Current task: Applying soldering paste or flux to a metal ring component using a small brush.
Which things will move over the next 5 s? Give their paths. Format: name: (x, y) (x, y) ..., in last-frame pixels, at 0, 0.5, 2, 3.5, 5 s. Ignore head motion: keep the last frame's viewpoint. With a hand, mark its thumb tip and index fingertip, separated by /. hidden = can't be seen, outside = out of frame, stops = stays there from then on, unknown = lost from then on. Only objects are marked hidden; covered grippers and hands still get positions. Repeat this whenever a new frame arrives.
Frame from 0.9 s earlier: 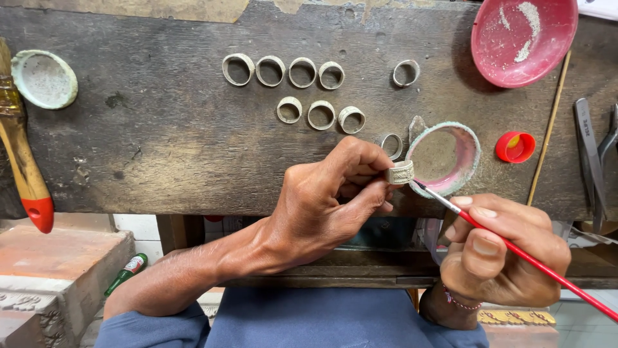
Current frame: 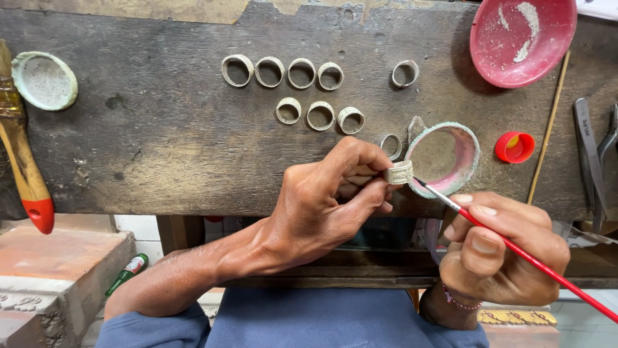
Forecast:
right hand: (488, 231)/(487, 217) (491, 237)/(490, 222) (482, 234)/(482, 219) (481, 231)/(480, 221) (494, 242)/(490, 227)

